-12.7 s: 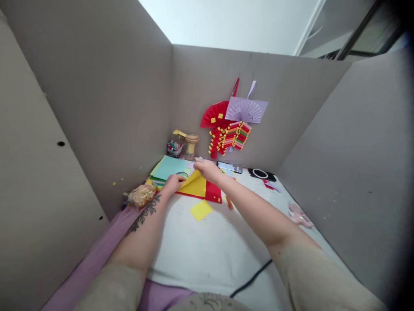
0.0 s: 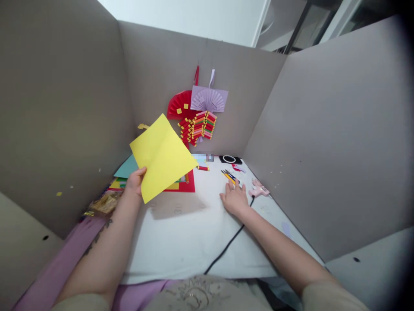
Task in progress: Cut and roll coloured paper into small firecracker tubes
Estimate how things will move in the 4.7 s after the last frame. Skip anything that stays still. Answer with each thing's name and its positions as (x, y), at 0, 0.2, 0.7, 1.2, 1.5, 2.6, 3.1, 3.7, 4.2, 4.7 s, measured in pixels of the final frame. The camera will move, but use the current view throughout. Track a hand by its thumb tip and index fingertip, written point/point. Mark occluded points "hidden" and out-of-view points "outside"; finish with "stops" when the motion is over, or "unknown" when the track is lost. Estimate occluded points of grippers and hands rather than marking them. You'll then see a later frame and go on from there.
large yellow paper sheet: (162, 157) (164, 159) (158, 158) (143, 152) (151, 154) (152, 164) stops
left hand: (147, 168)/(153, 164) (149, 170)/(155, 165) (145, 169)/(150, 164) (136, 167)/(137, 159) (138, 167)/(137, 159) (158, 173)/(155, 171) (167, 182)/(166, 185) (164, 180)/(165, 180) stops
right hand: (220, 195)/(225, 185) (201, 205)/(200, 189) (203, 194)/(203, 183) (214, 185)/(216, 171) (209, 190)/(208, 180) (178, 178)/(175, 172) (184, 174)/(179, 169) (184, 179)/(179, 181) stops

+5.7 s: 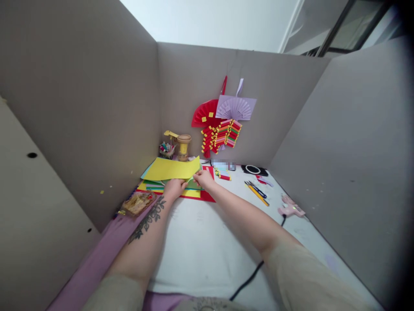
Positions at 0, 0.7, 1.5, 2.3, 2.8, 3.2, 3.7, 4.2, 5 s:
light green paper sheet: (191, 181) (196, 140) (231, 211) (219, 227) (221, 205) (220, 202) (212, 203) (221, 191) (227, 198)
left hand: (187, 184)/(184, 187) (180, 184)/(175, 181) (194, 182)/(195, 188) (200, 188)/(200, 172) (204, 193)/(204, 186) (201, 195)/(202, 187) (197, 191)/(198, 186) (202, 196)/(206, 191) (212, 192)/(206, 184)
right hand: (194, 177)/(195, 178) (200, 139)/(200, 137) (274, 216)/(277, 210) (231, 205)/(226, 194) (242, 193)/(240, 193) (244, 211)/(240, 206) (240, 232)/(231, 226) (246, 193)/(244, 194) (251, 191)/(254, 188)

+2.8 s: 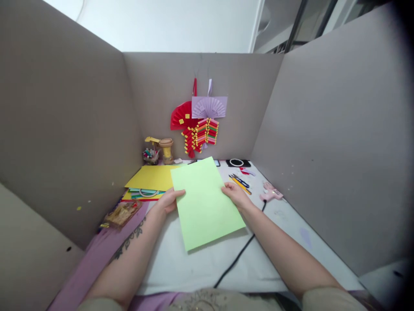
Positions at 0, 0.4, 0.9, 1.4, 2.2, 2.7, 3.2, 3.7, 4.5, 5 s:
light green paper sheet: (204, 201) (202, 199) (195, 202) (202, 189) (209, 194) (206, 194) stops
right hand: (222, 187)/(222, 187) (222, 204)/(220, 200) (222, 224)/(212, 220) (225, 187)/(224, 188) (230, 184)/(233, 181) (226, 187)/(228, 191) (228, 185)/(233, 194) stops

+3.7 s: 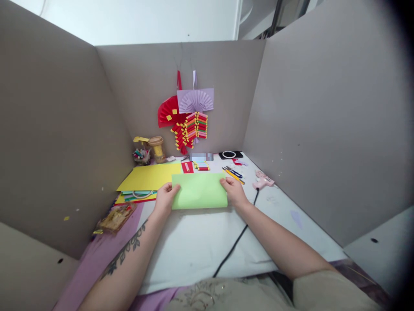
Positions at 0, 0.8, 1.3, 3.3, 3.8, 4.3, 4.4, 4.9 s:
light green paper sheet: (199, 191) (199, 191) (199, 191) (193, 209) (192, 209) (193, 208) (193, 208) (196, 209)
right hand: (221, 179)/(226, 188) (221, 179)/(228, 188) (220, 180)/(225, 187) (200, 197)/(199, 195) (203, 239)/(196, 225) (173, 257)/(164, 236) (183, 259)/(175, 229) (224, 231)/(218, 215)

